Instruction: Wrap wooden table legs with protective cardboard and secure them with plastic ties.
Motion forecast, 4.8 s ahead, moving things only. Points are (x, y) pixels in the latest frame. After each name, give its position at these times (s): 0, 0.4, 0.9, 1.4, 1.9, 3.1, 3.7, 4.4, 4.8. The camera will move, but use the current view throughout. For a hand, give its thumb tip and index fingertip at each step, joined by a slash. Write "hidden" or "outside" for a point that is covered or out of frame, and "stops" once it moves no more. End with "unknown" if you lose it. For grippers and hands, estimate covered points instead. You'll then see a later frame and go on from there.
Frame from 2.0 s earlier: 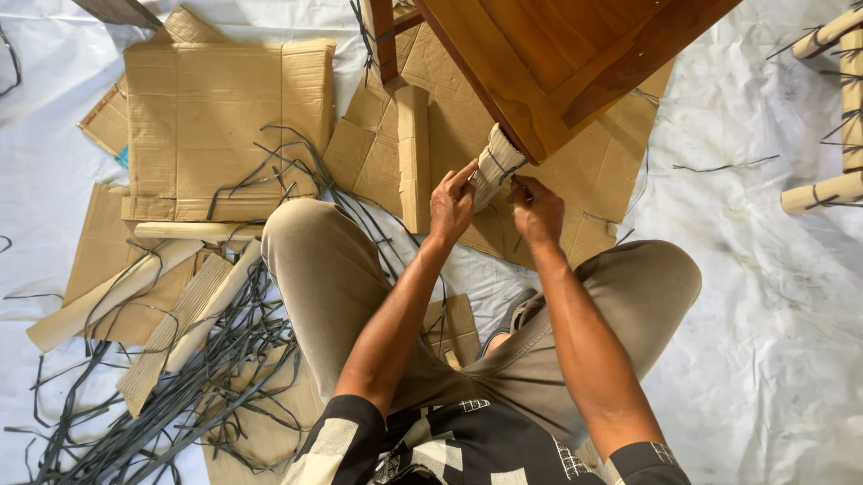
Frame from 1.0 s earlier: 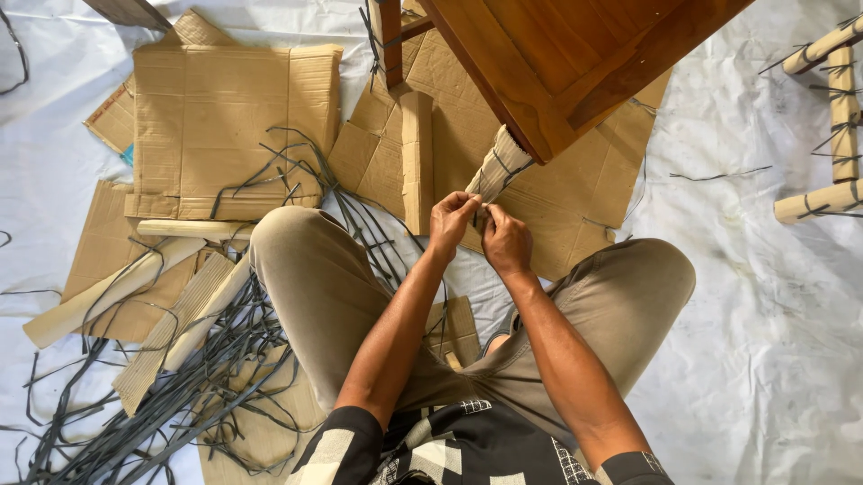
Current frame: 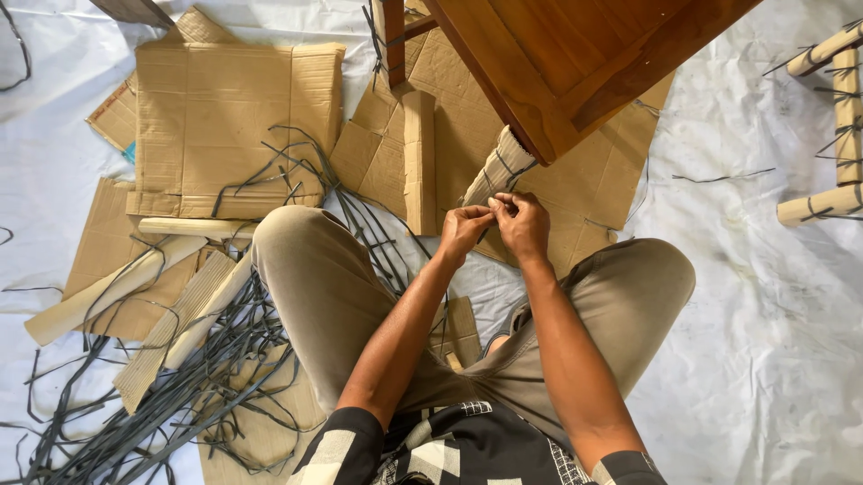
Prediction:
left hand: (499, 217)/(497, 213) (488, 219)/(493, 204) (487, 205)/(487, 203) (494, 201)/(488, 203) (468, 178)/(483, 189) (489, 210)/(490, 202) (483, 199)/(482, 197) (476, 202)/(480, 200) (474, 208)/(476, 206)
right hand: (492, 202)/(498, 199) (496, 202)/(500, 202) (501, 211)/(496, 198) (502, 212)/(494, 205) (493, 202)/(494, 201) (497, 211)/(498, 202) (514, 202)/(518, 199) (515, 208)/(506, 202) (511, 212)/(503, 206)

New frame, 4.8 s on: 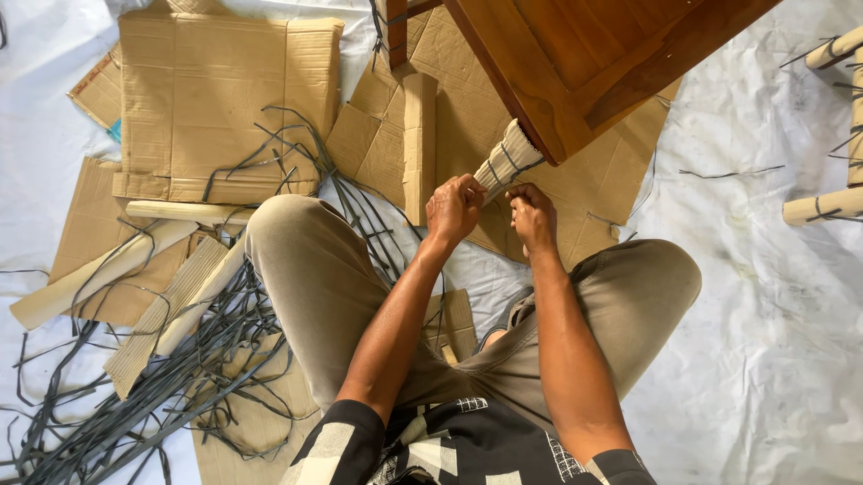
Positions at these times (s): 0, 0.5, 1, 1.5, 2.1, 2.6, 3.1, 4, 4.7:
left hand: (478, 198)/(480, 195) (477, 187)/(481, 184) (488, 201)/(487, 195) (479, 175)/(487, 181) (488, 188)/(488, 185) stops
right hand: (515, 202)/(507, 195) (520, 193)/(517, 187) (502, 191)/(499, 180) (498, 191)/(495, 183) (497, 190)/(497, 187) (499, 188)/(503, 189) (498, 195)/(495, 186) (495, 192)/(496, 188) (511, 188)/(518, 181)

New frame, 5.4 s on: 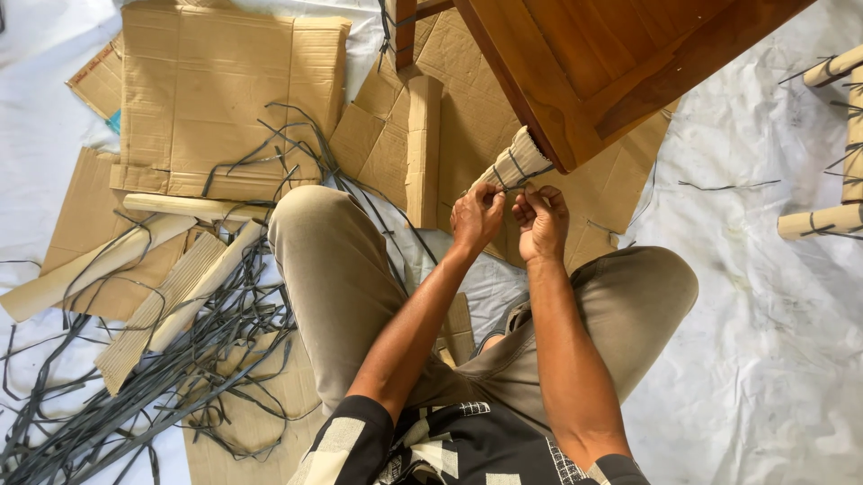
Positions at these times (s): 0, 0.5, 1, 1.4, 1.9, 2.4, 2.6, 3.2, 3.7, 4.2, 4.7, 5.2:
black plastic tie: hidden hidden hidden hidden hidden hidden hidden hidden (322, 248) (319, 249) (356, 237) (387, 234)
left hand: (500, 196)/(500, 192) (502, 201)/(502, 196) (499, 208)/(500, 203) (483, 219)/(484, 216) (449, 230)/(448, 228) (401, 244)/(400, 242) (387, 246)/(386, 244) (344, 263)/(333, 258) (326, 245)/(313, 240) (319, 246)/(312, 243) (328, 221)/(324, 219) (394, 234)/(390, 232)
right hand: (530, 187)/(543, 193) (535, 187)/(549, 195) (552, 185)/(560, 187) (572, 192)/(569, 193) (476, 212)/(476, 213) (413, 239)/(414, 238) (400, 242)/(399, 240) (368, 263)/(370, 259) (370, 265)/(370, 262) (373, 265)/(372, 262) (379, 233)/(378, 232) (379, 214)/(382, 210)

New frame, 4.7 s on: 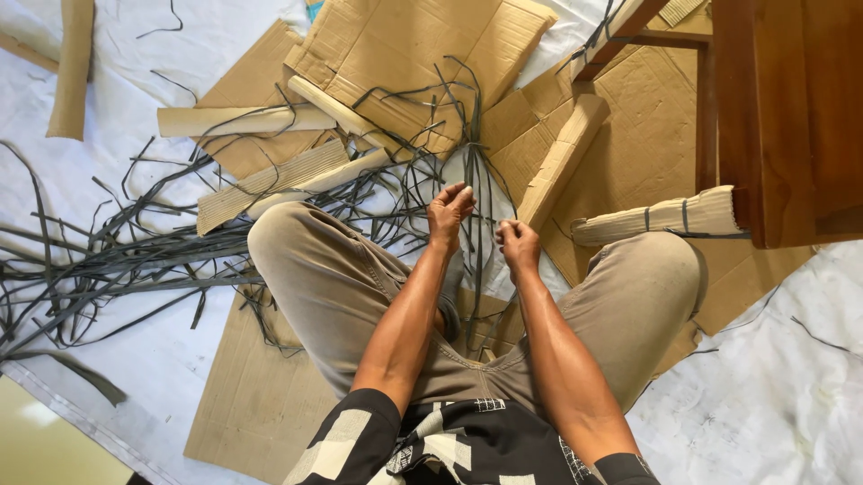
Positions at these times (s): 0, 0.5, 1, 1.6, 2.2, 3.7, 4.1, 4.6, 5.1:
black plastic tie: (481, 217) (512, 230) (544, 273) (623, 287) (648, 279) (601, 258) (598, 266) stops
left hand: (469, 189)/(464, 185) (520, 234)/(515, 229) (535, 281)/(530, 279) (599, 234)/(604, 224) (643, 216)/(655, 218) (601, 250)/(601, 245) (609, 257)/(603, 249) (605, 263)/(602, 256) (604, 262)/(602, 255)
right hand: (503, 224)/(500, 222) (517, 208)/(519, 206) (561, 230)/(560, 234) (689, 264)/(680, 270) (671, 246)/(677, 245) (609, 266)/(607, 263) (595, 271)/(592, 274) stops

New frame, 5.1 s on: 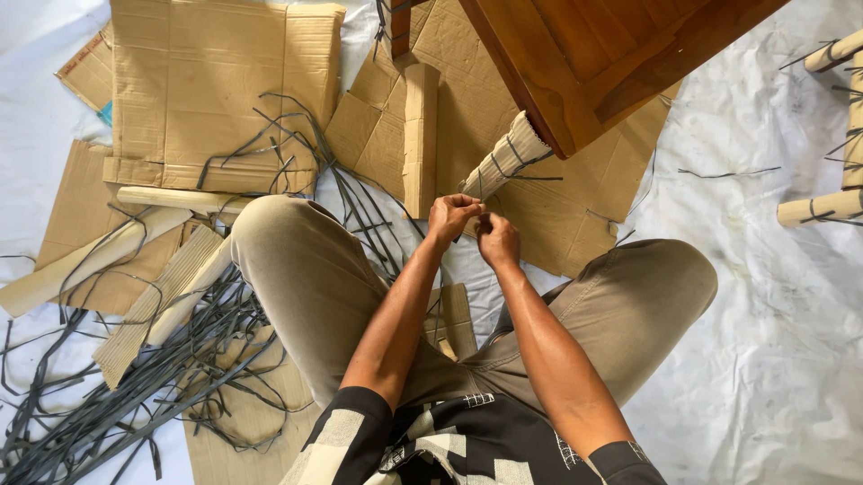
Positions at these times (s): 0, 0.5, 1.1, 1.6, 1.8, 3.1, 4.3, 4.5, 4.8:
black plastic tie: (480, 216) (477, 208) (479, 200) (480, 197) (480, 196) (479, 195) (489, 193) (486, 195) (481, 195)
left hand: (482, 209)/(480, 204) (485, 214)/(482, 210) (477, 209)/(477, 204) (480, 196)/(476, 198) (479, 192)/(476, 196) (476, 209)/(478, 196) (480, 203)/(482, 198) (481, 203)/(482, 199) (473, 201)/(474, 199)
right hand: (477, 226)/(478, 220) (483, 199)/(485, 198) (487, 201)/(483, 192) (487, 205)/(480, 199) (487, 203)/(481, 199) (482, 208)/(479, 198) (506, 210)/(511, 208) (492, 217)/(493, 215) (476, 225)/(475, 219)

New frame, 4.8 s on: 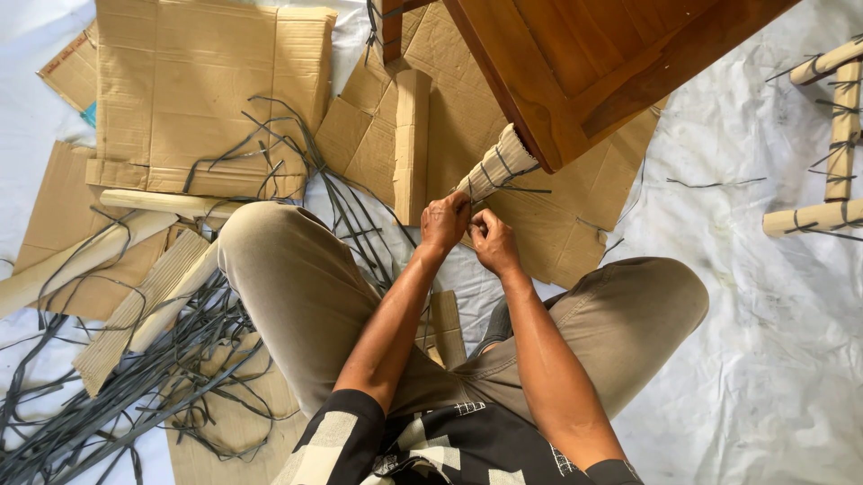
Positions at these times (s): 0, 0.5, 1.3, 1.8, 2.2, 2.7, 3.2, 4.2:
left hand: (468, 206)/(468, 204) (456, 200)/(457, 201) (447, 204)/(449, 202) (463, 221)/(467, 218) (467, 187)/(470, 199) (470, 199)/(468, 201) (473, 199)/(472, 200) (468, 205)/(473, 197)
right hand: (471, 230)/(470, 224) (497, 217)/(494, 210) (493, 218)/(494, 210) (477, 208)/(476, 197) (476, 207)/(477, 202) (475, 208)/(476, 204) (482, 200)/(486, 204) (477, 208)/(474, 202)

